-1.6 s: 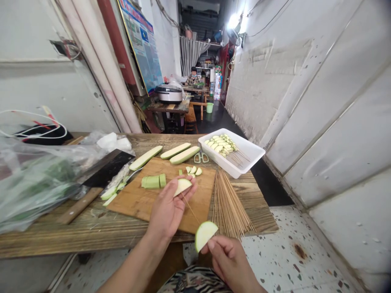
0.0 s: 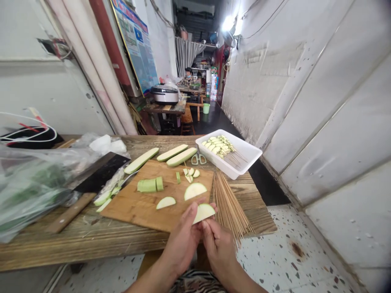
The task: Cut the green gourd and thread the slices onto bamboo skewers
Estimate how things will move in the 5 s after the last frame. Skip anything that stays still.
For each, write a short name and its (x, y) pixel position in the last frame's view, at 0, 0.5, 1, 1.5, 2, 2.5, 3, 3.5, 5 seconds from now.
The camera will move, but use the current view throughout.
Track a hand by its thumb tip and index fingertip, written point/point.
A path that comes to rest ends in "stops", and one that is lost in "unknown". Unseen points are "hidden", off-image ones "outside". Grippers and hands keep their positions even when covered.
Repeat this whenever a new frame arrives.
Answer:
bamboo skewer: (199, 203) (199, 202) (200, 201) (200, 213) (204, 219) (192, 222) (184, 228) stops
half-moon gourd slice: (203, 212) (202, 213) (202, 212) (198, 207) (201, 211) (196, 228) (189, 234) (190, 231) (189, 234)
half-moon gourd slice: (195, 190) (195, 191) (196, 189) (194, 192) (196, 197) (188, 216) (180, 223) stops
half-moon gourd slice: (166, 203) (166, 203) (166, 203) (166, 203) (166, 202) (166, 196) (158, 193) stops
left hand: (196, 206)/(207, 200) (207, 218)/(215, 219) (208, 217)/(211, 215) (202, 208)/(209, 208) (167, 206)/(160, 197) (164, 196)/(162, 193) (154, 193)/(156, 188) stops
right hand: (206, 223)/(199, 235) (207, 226)/(201, 236) (206, 227)/(196, 234) (202, 230)/(191, 229) (206, 231)/(199, 231) (205, 248)/(197, 240) (200, 252)/(191, 247) (201, 250)/(192, 244) (199, 253)/(190, 244)

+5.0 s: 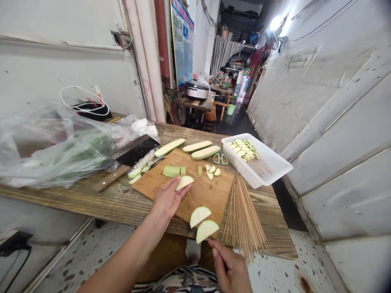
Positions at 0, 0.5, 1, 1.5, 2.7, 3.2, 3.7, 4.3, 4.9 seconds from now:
bamboo skewer: (203, 222) (200, 222) (202, 216) (204, 220) (207, 221) (206, 220) (210, 215) (220, 213) (229, 211)
half-moon gourd slice: (206, 230) (203, 232) (206, 229) (208, 229) (209, 230) (209, 228) (211, 223) (221, 220) (229, 220)
half-moon gourd slice: (200, 216) (198, 216) (201, 213) (202, 215) (205, 214) (205, 212) (208, 208) (219, 206) (228, 205)
half-moon gourd slice: (185, 182) (190, 181) (191, 181) (192, 181) (199, 187) (200, 187) (208, 196) (221, 195) (231, 194)
left hand: (180, 179)/(181, 177) (187, 178)/(188, 177) (188, 178)/(189, 175) (189, 178)/(191, 177) (195, 183)/(198, 181) (196, 184)/(197, 182) (204, 191)/(205, 190) (199, 173)/(200, 161) (201, 176)/(205, 166)
right hand: (215, 253)/(206, 241) (207, 246)/(198, 254) (208, 239)/(202, 250) (210, 241)/(201, 251) (211, 241)/(205, 255) (211, 241)/(204, 254) (212, 235)/(203, 245) (223, 232)/(214, 235) (230, 232)/(221, 231)

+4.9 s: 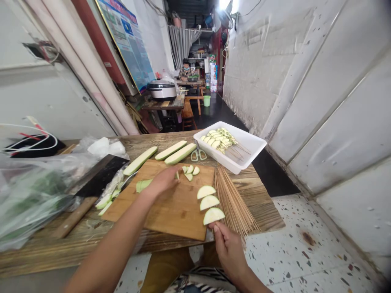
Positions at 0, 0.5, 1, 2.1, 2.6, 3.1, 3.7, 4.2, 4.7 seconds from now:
bamboo skewer: (211, 208) (210, 208) (214, 208) (216, 207) (214, 209) (212, 210) (213, 211) (203, 216) (202, 216)
half-moon gourd slice: (213, 216) (212, 216) (215, 216) (217, 215) (215, 217) (215, 219) (216, 219) (206, 225) (205, 224)
half-moon gourd slice: (209, 202) (208, 203) (211, 202) (214, 201) (211, 203) (210, 204) (211, 205) (200, 211) (199, 210)
half-moon gourd slice: (206, 191) (205, 192) (209, 192) (210, 191) (208, 192) (206, 193) (207, 193) (195, 199) (194, 199)
small gourd slice: (195, 171) (195, 171) (195, 171) (195, 171) hidden hidden (197, 175) (187, 176) (187, 177)
half-moon gourd slice: (178, 175) hidden hidden hidden hidden (164, 179) stops
left hand: (179, 180)/(183, 168) (180, 179)/(180, 169) (183, 182)/(183, 182) (190, 180)/(192, 178) (193, 175)/(202, 172) unknown
right hand: (215, 229)/(208, 230) (215, 229)/(207, 234) (217, 228)/(210, 231) (220, 228)/(211, 228) (218, 229)/(210, 232) (216, 233)/(209, 231) (217, 232)/(211, 232) (208, 238)/(203, 248) (208, 238)/(203, 247)

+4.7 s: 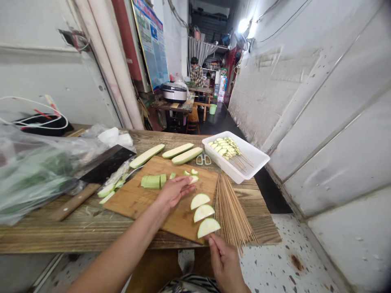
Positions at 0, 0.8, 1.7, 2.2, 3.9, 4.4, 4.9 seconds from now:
bamboo skewer: (206, 218) (208, 219) (207, 216) (200, 222) (224, 151) hidden hidden
half-moon gourd slice: (208, 227) (210, 228) (209, 224) (202, 232) (225, 151) hidden hidden
half-moon gourd slice: (203, 212) (205, 214) (205, 209) (197, 216) (223, 148) hidden hidden
half-moon gourd slice: (200, 200) (202, 201) (202, 197) (194, 203) (221, 145) hidden hidden
small gourd slice: (193, 179) (196, 183) (197, 182) (191, 187) (219, 142) hidden hidden
left hand: (191, 179)/(193, 177) (195, 184)/(196, 182) (196, 180)/(199, 180) (193, 180)/(198, 184) unknown
right hand: (211, 240)/(204, 250) (214, 241)/(205, 248) (212, 237)/(204, 248) (205, 245)/(197, 254) (233, 152)/(235, 149) (243, 202)/(243, 204) (243, 203)/(243, 208)

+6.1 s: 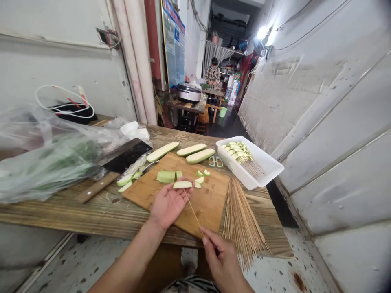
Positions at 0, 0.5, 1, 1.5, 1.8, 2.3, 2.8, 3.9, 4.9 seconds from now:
bamboo skewer: (194, 212) (195, 213) (196, 214) (197, 216) (197, 218) (197, 215) (199, 212) (205, 209) (208, 206)
half-moon gourd slice: (183, 185) (185, 187) (186, 187) (188, 188) (192, 190) (189, 189) (194, 189) (205, 199) (209, 212)
left hand: (176, 184)/(185, 176) (179, 185)/(187, 178) (182, 182)/(187, 179) (185, 183)/(190, 179) (188, 186)/(193, 181) (187, 184)/(191, 182) (191, 187)/(195, 182) (202, 193)/(205, 191) (184, 183)/(185, 170)
right hand: (204, 238)/(196, 228) (205, 239)/(197, 229) (205, 241)/(197, 232) (205, 241)/(197, 231) (204, 239)/(195, 233) (200, 232)/(195, 214) (202, 231)/(196, 214) (207, 215)/(200, 222) (213, 221)/(206, 228)

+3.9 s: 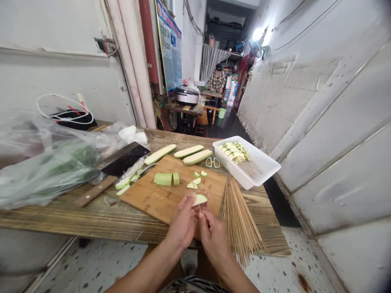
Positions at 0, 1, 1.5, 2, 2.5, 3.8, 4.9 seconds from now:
bamboo skewer: (200, 209) (204, 207) (204, 209) (191, 205) (189, 210) stops
half-moon gourd slice: (200, 199) (205, 212) (204, 215) (196, 222) (193, 224) stops
half-moon gourd slice: (176, 178) (176, 178) (178, 177) (178, 177) (178, 183) (177, 183) (182, 185)
left hand: (197, 194)/(200, 192) (181, 185)/(182, 171) (180, 183)/(184, 168) (171, 176)/(183, 170) (173, 180)/(181, 174) (173, 177)/(182, 175) (181, 179)/(188, 176)
right hand: (202, 215)/(196, 222) (208, 221)/(202, 228) (208, 223)/(201, 231) (200, 230)/(194, 241) (196, 232)/(191, 243) stops

